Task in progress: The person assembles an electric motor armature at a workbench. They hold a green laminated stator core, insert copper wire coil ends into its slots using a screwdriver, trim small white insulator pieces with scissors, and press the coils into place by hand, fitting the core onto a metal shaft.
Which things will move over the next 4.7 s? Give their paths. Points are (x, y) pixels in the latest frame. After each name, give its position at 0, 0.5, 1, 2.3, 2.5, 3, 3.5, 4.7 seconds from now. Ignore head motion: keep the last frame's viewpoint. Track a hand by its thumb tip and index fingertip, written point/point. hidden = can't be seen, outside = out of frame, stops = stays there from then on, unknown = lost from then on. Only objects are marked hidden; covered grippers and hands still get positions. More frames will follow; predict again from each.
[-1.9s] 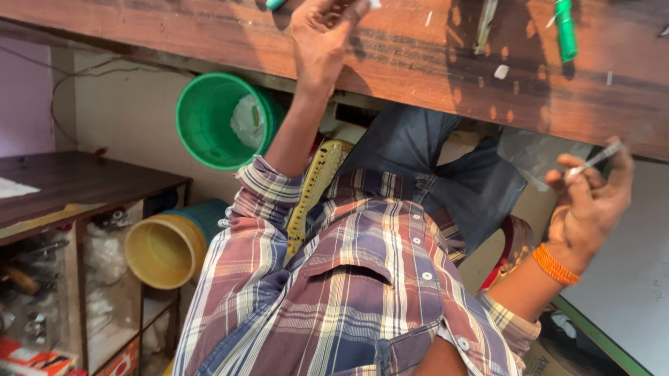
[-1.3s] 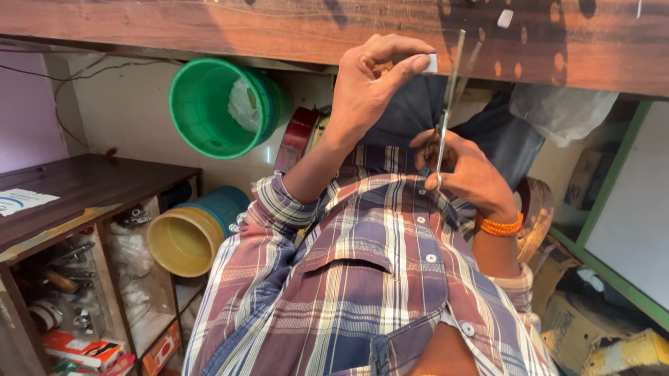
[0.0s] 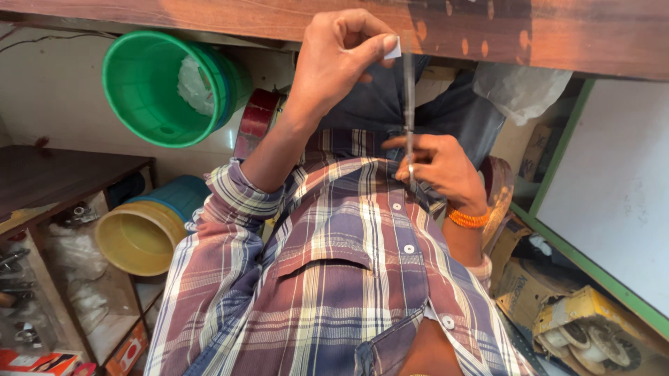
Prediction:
steel scissors: (409, 117) outside outside stops
small white insulator piece: (392, 48) (403, 55) (415, 86) (433, 74) (422, 72) (416, 79) (413, 78) (402, 71)
left hand: (391, 40)/(393, 41) (395, 56)/(399, 48) (406, 81)/(409, 76) (420, 81)/(431, 65) (411, 79)/(420, 61) (408, 83)/(411, 73) (407, 82)/(406, 76) (393, 90)/(403, 66)
right hand: (407, 170)/(397, 146) (588, 39)/(585, 21) (420, 78)/(423, 73) (443, 71)/(451, 62) (428, 72)/(439, 64) (417, 85)/(426, 77) (412, 86)/(422, 79) (412, 70)/(410, 64)

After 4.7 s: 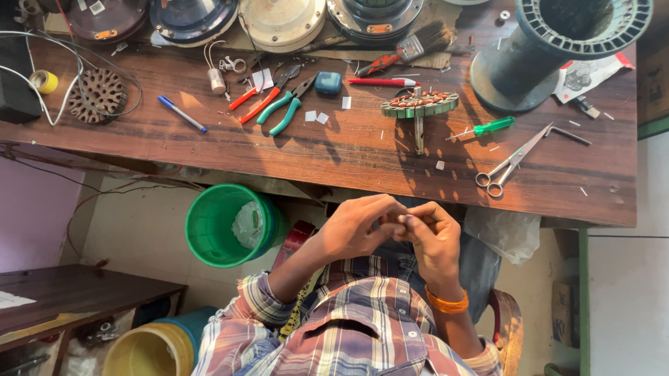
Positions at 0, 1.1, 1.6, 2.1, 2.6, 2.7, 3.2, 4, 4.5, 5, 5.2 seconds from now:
small white insulator piece: (403, 218) (434, 262) (463, 265) (475, 194) (417, 147) (417, 148) (414, 151) (405, 145) (393, 145) (388, 155) (394, 158)
green stator core with copper coils and shaft: (419, 104) (419, 104) (417, 108) (415, 112) (413, 115) (411, 115) (409, 113) (395, 119) (397, 115) (398, 123) (399, 121)
left hand: (397, 229)/(403, 214) (410, 179)/(411, 137) unknown
right hand: (411, 219)/(410, 216) (439, 265)/(438, 261) (467, 267)/(467, 266) (472, 189)/(483, 192) (422, 151)/(426, 146) (422, 151)/(425, 146) (416, 148)/(424, 147) (410, 145)/(414, 143) (401, 144)/(404, 143) (393, 152)/(398, 152) (399, 154)/(405, 154)

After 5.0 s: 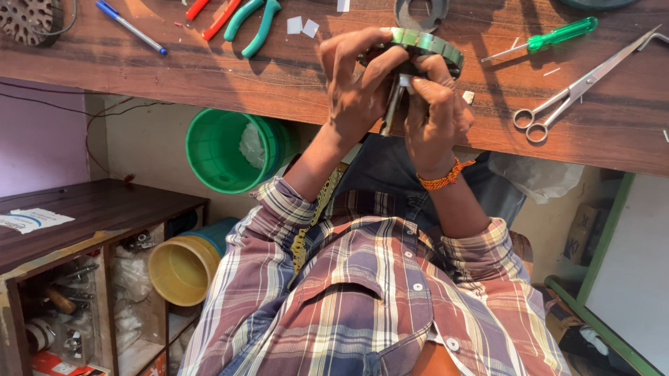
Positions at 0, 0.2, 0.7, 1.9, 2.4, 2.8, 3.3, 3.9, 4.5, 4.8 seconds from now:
small white insulator piece: (405, 80) (412, 84) (416, 86) (463, 64) (470, 60) (471, 57) hidden hidden hidden hidden
green stator core with copper coils and shaft: (415, 47) (419, 45) (419, 56) (451, 49) (464, 46) (474, 43) (486, 37) (501, 34) (500, 44) (505, 32)
left hand: (397, 67)/(402, 54) (400, 67)/(388, 37) (406, 71)/(419, 25) (442, 65)/(450, 14) (450, 69)/(459, 17) (462, 62)/(460, 37) (469, 57)/(467, 34) (481, 54)/(481, 33) (480, 54)/(503, 5) (485, 45)/(495, 8)
right hand: (412, 75)/(417, 77) (420, 78)/(426, 80) (426, 85)/(433, 92) (466, 61)/(476, 65) (477, 58)/(485, 55) (483, 58)/(481, 62) (491, 53)/(493, 60) (496, 55)/(489, 57) (503, 66)/(492, 62) (503, 60)/(488, 48)

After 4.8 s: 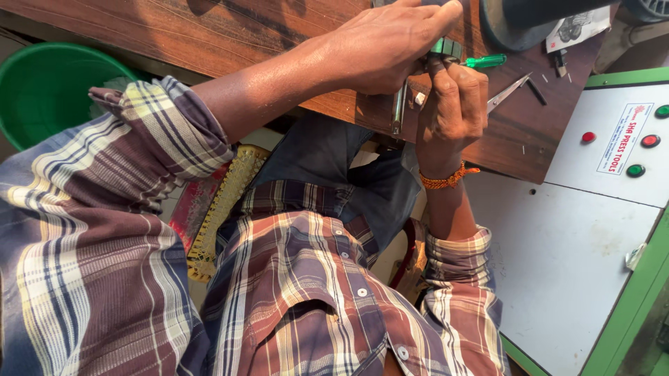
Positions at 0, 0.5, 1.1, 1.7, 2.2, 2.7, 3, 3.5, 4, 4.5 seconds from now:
small white insulator piece: hidden (414, 84) (399, 87) hidden hidden hidden hidden hidden hidden hidden
green stator core with copper coils and shaft: (441, 48) (419, 74) (399, 74) (398, 85) (396, 90) (387, 97) (384, 96) (401, 88) (402, 86) (414, 57)
left hand: (419, 56)/(438, 25) (400, 90)/(418, 51) (397, 95)/(390, 54) (400, 98)/(389, 62) (393, 104)/(384, 72) (388, 126)/(396, 85) (384, 129)/(386, 96) (375, 103)/(410, 60) (385, 87)/(414, 54) (398, 63)/(421, 38)
right hand: (438, 72)/(435, 58) (413, 87)/(447, 54) (397, 87)/(428, 46) (403, 93)/(421, 63) (401, 99)/(414, 74) (399, 117)/(417, 88) (392, 120)/(412, 93) (423, 94)/(437, 63) (422, 89)/(438, 61) (432, 70)/(452, 29)

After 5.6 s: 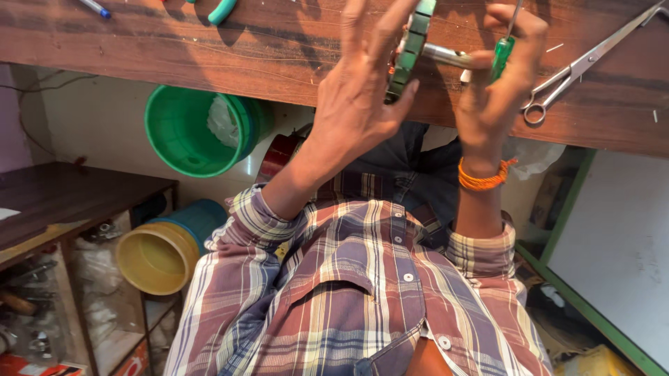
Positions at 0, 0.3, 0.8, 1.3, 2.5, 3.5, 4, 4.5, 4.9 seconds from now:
green stator core with copper coils and shaft: (411, 47) (398, 68) (377, 61) (387, 64) (400, 73) (403, 58) (400, 46) (450, 44) (461, 37)
green-handled screwdriver: (503, 52) (501, 53) (482, 62) (452, 125) (457, 95) (441, 131) (517, 143) (538, 101) (518, 62)
left hand: (417, 80)/outside (396, 127)/(393, 32) (392, 119)/(355, 12) (416, 123)/(374, 13) (415, 118)/(406, 25) (414, 130)/(400, 4) (386, 81)/(402, 12) (422, 53)/(433, 13) (431, 47)/(452, 3)
right hand: (495, 55)/(507, 18) (463, 41)/(482, 40) (496, 53)/(491, 53) (423, 125)/(429, 112) (439, 122)/(450, 96) (432, 141)/(447, 97) (493, 163)/(527, 119) (542, 103)/(522, 85) (516, 81)/(516, 55)

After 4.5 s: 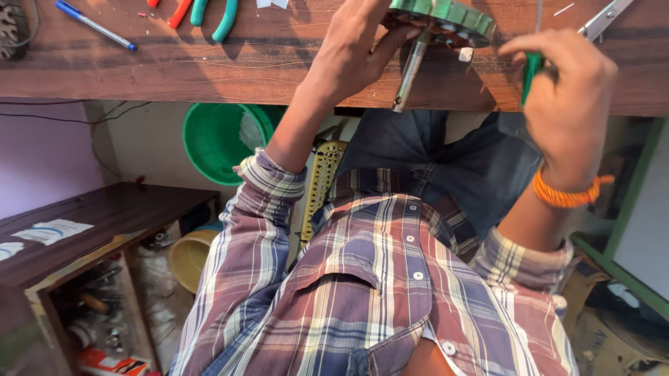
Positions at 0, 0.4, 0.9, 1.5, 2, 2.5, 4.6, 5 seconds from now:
steel scissors: (601, 21) (601, 21) (601, 21) (601, 21) (601, 21) (601, 21) (628, 42) (644, 85)
green stator core with copper coils and shaft: (434, 19) (432, 8) (431, 12) (428, 12) (434, 9) outside (403, 3) (403, 3)
green-handled screwdriver: (533, 67) outside stops
left hand: (407, 34)/outside (408, 25)/outside (412, 35)/outside (420, 32)/outside (426, 29)/outside (401, 19)/outside (297, 60)/(264, 30) (300, 99)/(297, 93)
right hand: (548, 69)/(520, 51) (505, 48)/(494, 18) (468, 47)/(444, 19) (466, 40)/(450, 30) (463, 32)/(450, 27) (452, 15)/(426, 14) (617, 114)/(644, 80) (603, 138)/outside

